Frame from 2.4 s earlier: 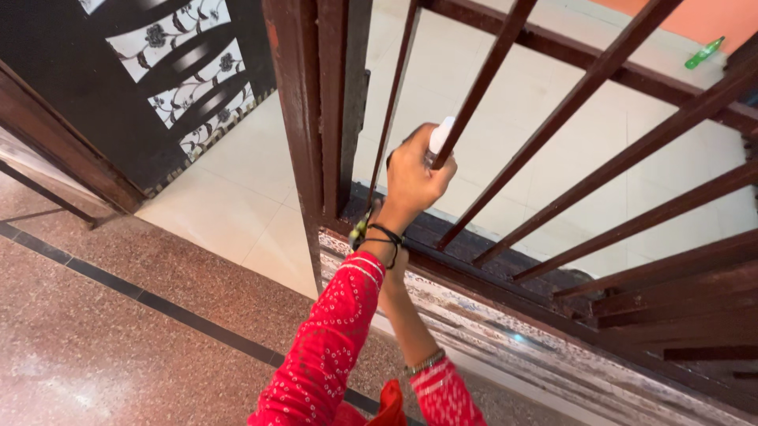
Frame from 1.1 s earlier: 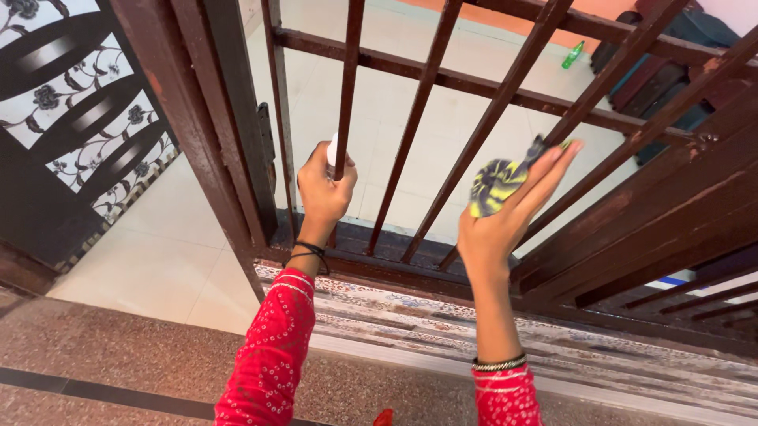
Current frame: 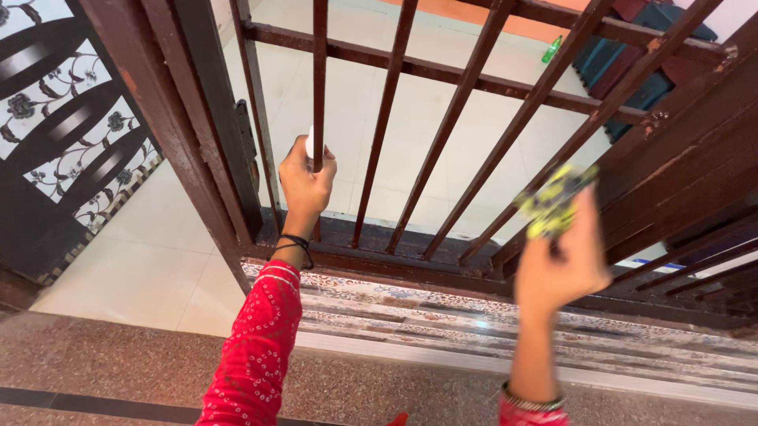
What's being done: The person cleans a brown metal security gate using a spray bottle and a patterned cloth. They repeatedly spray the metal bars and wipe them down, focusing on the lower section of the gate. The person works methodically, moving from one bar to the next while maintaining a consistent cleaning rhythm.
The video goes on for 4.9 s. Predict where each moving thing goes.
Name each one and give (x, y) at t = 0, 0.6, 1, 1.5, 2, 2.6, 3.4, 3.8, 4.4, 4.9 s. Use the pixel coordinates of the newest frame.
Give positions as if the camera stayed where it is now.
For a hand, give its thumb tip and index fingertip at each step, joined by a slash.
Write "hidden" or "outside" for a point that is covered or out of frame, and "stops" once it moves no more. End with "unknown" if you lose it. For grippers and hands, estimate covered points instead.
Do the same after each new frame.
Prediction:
yellow and dark grey patterned cloth: (554, 201) (482, 248) (464, 290) (353, 240) (336, 234) (457, 261) (366, 238) (402, 247) (457, 259) (464, 251)
right hand: (547, 209)/(583, 187) (486, 259)/(495, 240) (467, 306)/(474, 282) (343, 267)/(345, 246) (328, 267)/(320, 244) (439, 278)/(458, 265) (337, 260)/(349, 248) (294, 272)/(297, 253) (440, 266)/(451, 266) (444, 266)/(455, 262)

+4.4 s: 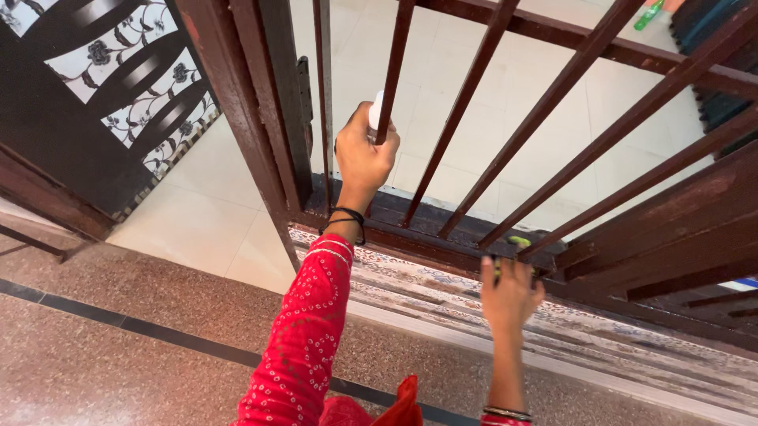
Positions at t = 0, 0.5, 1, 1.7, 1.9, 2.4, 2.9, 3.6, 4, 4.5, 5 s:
small clear spray bottle with white top: (375, 116) (375, 115) (375, 117) (378, 119) (375, 116) (359, 167) (354, 241) (352, 236) stops
yellow and dark grey patterned cloth: (509, 254) (519, 246) (389, 216) (423, 229) (503, 252) (514, 253) (510, 252) (392, 219) (432, 232) (513, 252) (386, 215)
left hand: (390, 127)/(387, 124) (389, 128)/(389, 126) (388, 129)/(387, 126) (391, 133)/(386, 119) (388, 130)/(381, 119) (381, 160)/(363, 153) (360, 243)/(357, 214) (354, 232)/(355, 218) stops
right hand: (489, 259)/(501, 260) (493, 260)/(506, 256) (365, 235)/(379, 221) (396, 254)/(414, 236) (474, 277)/(492, 251) (480, 291)/(503, 253) (481, 291)/(503, 253) (380, 264)/(381, 221) (421, 274)/(429, 231) (473, 286)/(502, 257) (364, 260)/(374, 219)

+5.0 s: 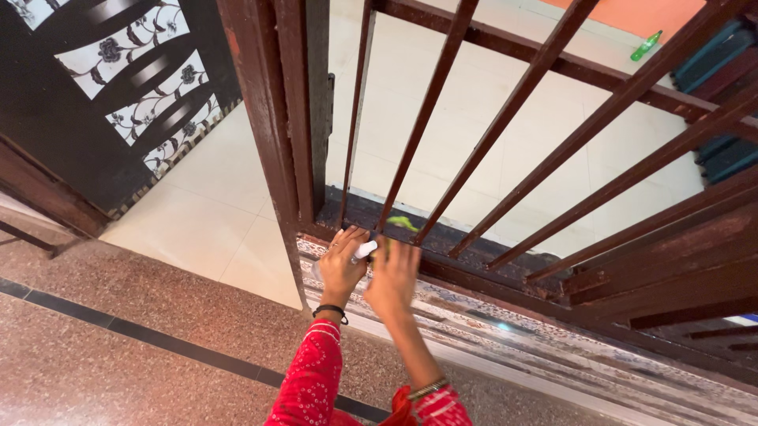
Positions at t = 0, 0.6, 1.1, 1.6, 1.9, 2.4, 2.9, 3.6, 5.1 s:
yellow and dark grey patterned cloth: (398, 232) (491, 274) (522, 281) (516, 276) (509, 271) (395, 230) (508, 273) (552, 292) (542, 272)
right hand: (373, 276)/(386, 235) (468, 311)/(486, 272) (490, 318)/(517, 279) (476, 309)/(505, 277) (464, 305)/(495, 272) (368, 278)/(376, 232) (487, 316)/(501, 275) (544, 311)/(567, 288) (526, 306)/(552, 273)

